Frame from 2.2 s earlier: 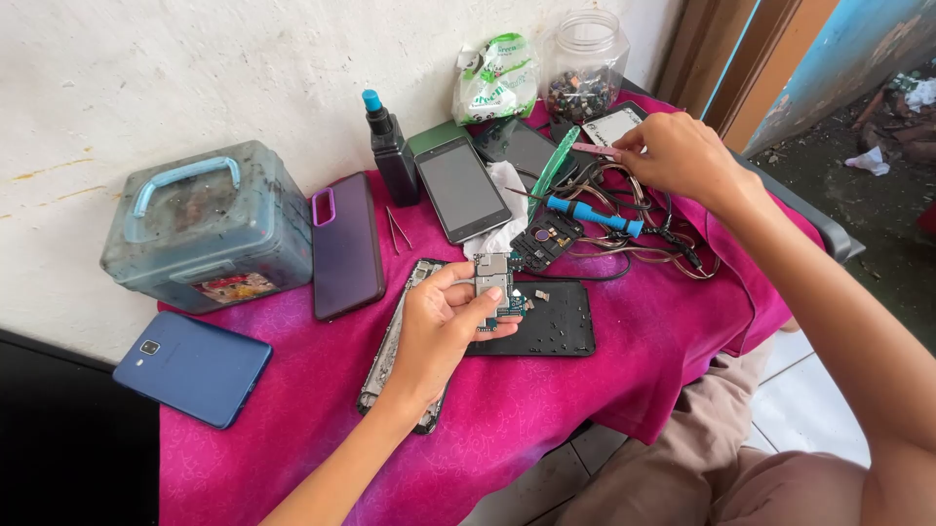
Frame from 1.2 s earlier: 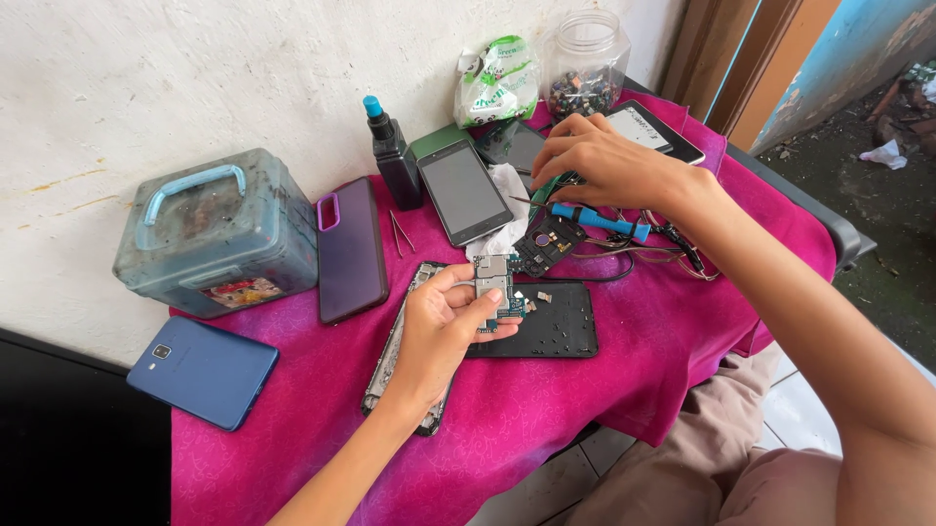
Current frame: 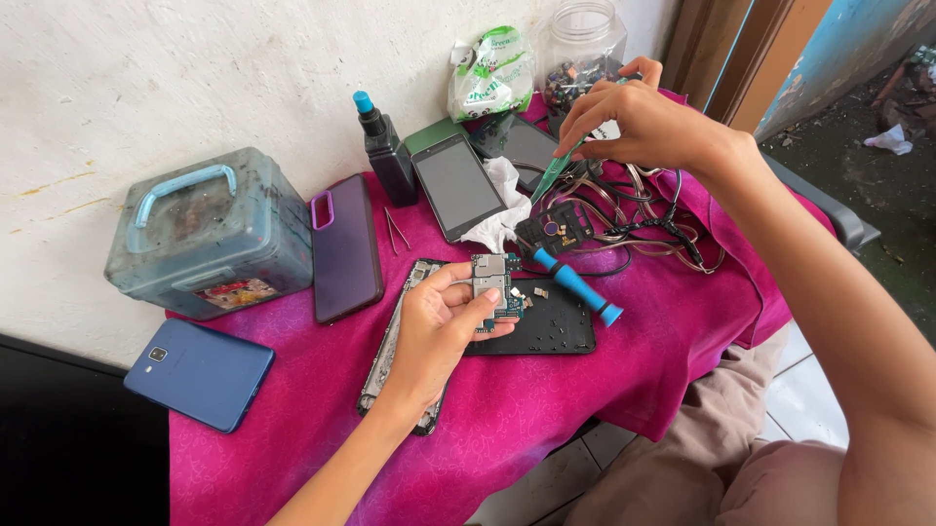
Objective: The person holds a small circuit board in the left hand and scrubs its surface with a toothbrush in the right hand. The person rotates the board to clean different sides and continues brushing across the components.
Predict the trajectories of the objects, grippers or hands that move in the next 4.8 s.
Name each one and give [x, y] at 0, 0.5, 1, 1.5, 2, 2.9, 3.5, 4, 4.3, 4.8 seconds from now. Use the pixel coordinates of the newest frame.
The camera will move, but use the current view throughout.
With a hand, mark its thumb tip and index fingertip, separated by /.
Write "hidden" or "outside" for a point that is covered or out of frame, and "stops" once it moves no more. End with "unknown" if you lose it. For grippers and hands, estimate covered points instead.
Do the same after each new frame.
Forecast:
green toothbrush: [565, 155] [568, 155] [577, 154] [585, 125] [571, 144] [571, 233] [545, 208] [591, 231] [615, 245] [594, 271]
blue screwdriver: [575, 283] [575, 283] [575, 283] [575, 283] [575, 283] [551, 276] [546, 269] [539, 279] stops
tangle of cables: [639, 213] [641, 212] [587, 218] stops
right hand: [572, 158]/[559, 162] [581, 156]/[558, 157] [575, 173]/[563, 161] [569, 112]/[568, 136] [605, 144]/[608, 150] [587, 274]/[582, 254] [540, 245]/[552, 235] [607, 255]/[593, 218] [632, 268]/[599, 222] [614, 285]/[581, 247]

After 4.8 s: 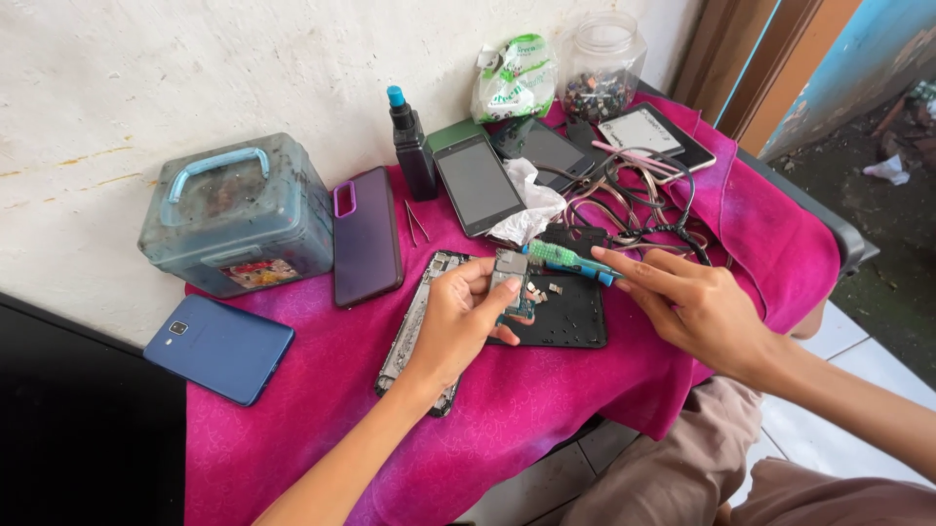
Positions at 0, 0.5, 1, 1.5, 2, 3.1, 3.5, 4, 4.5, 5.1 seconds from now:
right hand: [627, 284]/[598, 246] [613, 290]/[584, 270] [608, 292]/[583, 278] [608, 293]/[581, 275] [615, 280]/[590, 261] [613, 279]/[586, 260] [627, 285]/[604, 255] [624, 283]/[597, 252] [611, 295]/[589, 276] [622, 288]/[595, 266]

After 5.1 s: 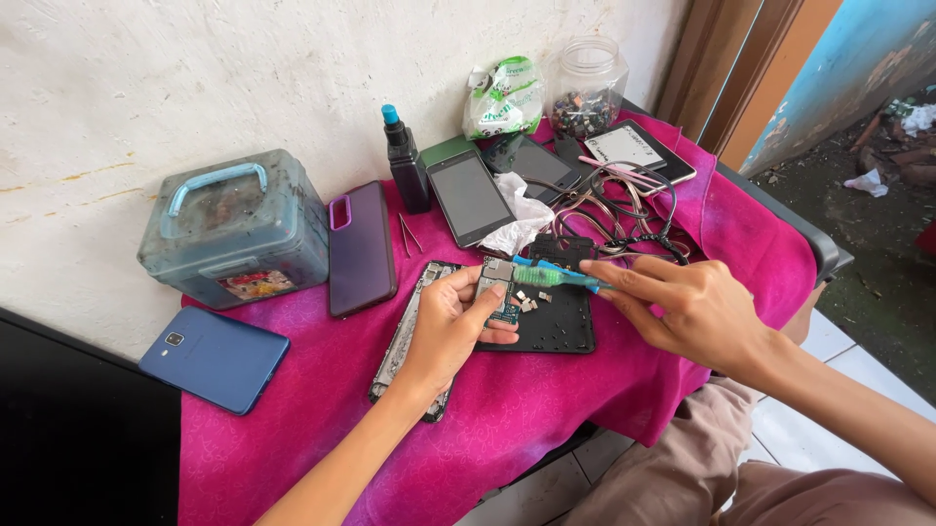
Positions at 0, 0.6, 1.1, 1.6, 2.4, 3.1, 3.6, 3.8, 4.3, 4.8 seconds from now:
green toothbrush: [597, 283] [602, 275] [601, 275] [614, 275] [609, 273] [598, 280] [597, 291] [592, 305] [597, 289] [590, 313]
right hand: [608, 293]/[582, 272] [610, 286]/[589, 266] [608, 285]/[587, 266] [625, 288]/[602, 256] [617, 287]/[598, 252] [607, 291]/[588, 269] [603, 300]/[584, 281] [599, 315]/[579, 298] [608, 300]/[589, 281] [596, 323]/[572, 304]

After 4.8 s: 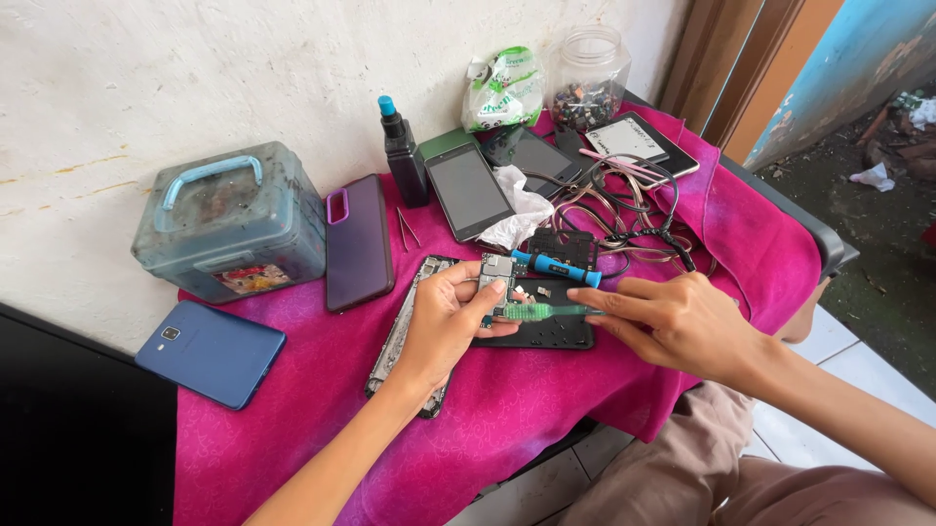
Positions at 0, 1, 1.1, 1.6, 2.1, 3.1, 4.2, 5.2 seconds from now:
green toothbrush: [589, 310] [600, 309] [603, 303] [597, 308] [587, 316] [584, 312] [611, 299] [634, 277]
right hand: [595, 319]/[571, 300] [611, 323]/[586, 289] [612, 318]/[592, 281] [607, 319]/[586, 295] [591, 328]/[571, 304] [596, 321]/[577, 297] [611, 320]/[603, 272] [631, 293]/[630, 249]

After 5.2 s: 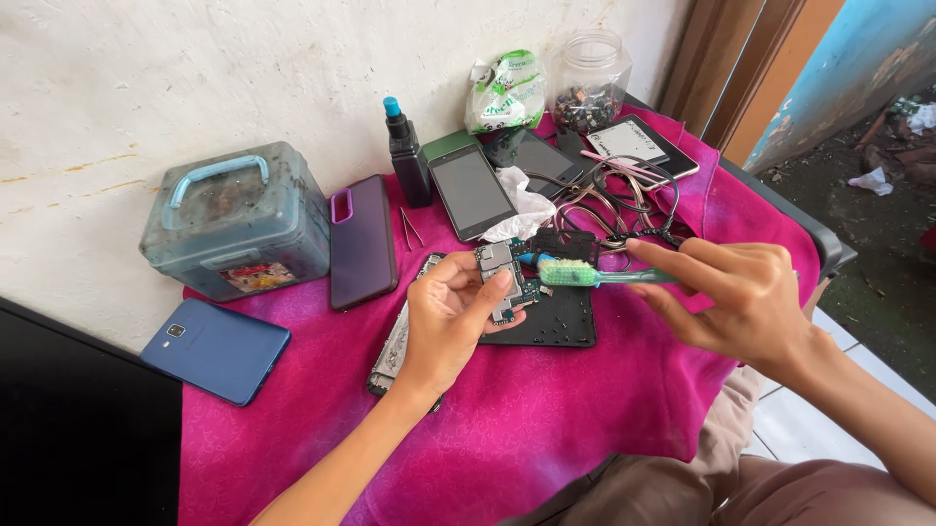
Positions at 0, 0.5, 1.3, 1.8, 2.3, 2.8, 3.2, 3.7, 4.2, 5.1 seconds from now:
small phone circuit board: [503, 278] [505, 282] [505, 282] [508, 284] [532, 291] [526, 300] [528, 300] [521, 306] stops
green toothbrush: [636, 276] [602, 300] [595, 310] [620, 297] [619, 294] [631, 269] [639, 268] [631, 285] [628, 283] [622, 299]
left hand: [508, 278]/[508, 270] [513, 278]/[508, 268] [519, 283]/[505, 273] [512, 279]/[511, 265] [535, 312]/[542, 273] [531, 300]/[536, 260] [531, 300]/[542, 276] [549, 320]/[552, 295] [547, 317]/[551, 292] [545, 326]/[545, 303]
right hand: [633, 292]/[632, 249] [600, 318]/[597, 273] [588, 326]/[581, 291] [615, 311]/[614, 268] [615, 316]/[605, 274] [633, 284]/[626, 247] [645, 285]/[639, 245] [631, 305]/[620, 262] [628, 305]/[617, 264] [621, 311]/[612, 282]

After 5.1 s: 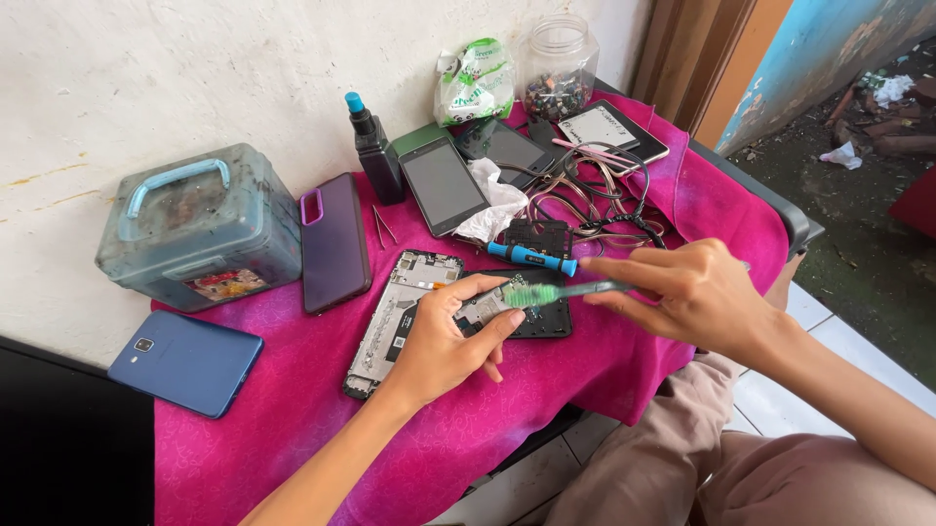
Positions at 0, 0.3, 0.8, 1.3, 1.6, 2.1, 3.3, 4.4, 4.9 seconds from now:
small phone circuit board: [490, 304] [490, 303] [481, 295] [485, 295] [486, 296] [486, 296] [491, 290] [509, 312] [514, 322]
green toothbrush: [594, 288] [598, 274] [606, 277] [610, 285] [607, 280] [610, 278] [603, 297] [609, 273] [606, 280]
left hand: [519, 319]/[519, 296] [518, 316]/[518, 291] [512, 308]/[510, 283] [514, 306]/[511, 272] [517, 311]/[511, 270] [513, 305]/[512, 273] [511, 308]/[514, 296] [520, 332]/[517, 285] [526, 344]/[528, 301]
right hand: [593, 300]/[584, 271] [600, 285]/[588, 256] [603, 288]/[596, 262] [610, 307]/[598, 266] [607, 302]/[594, 260] [612, 299]/[601, 255] [617, 316]/[582, 285] [619, 296]/[590, 255] [617, 304]/[590, 267]

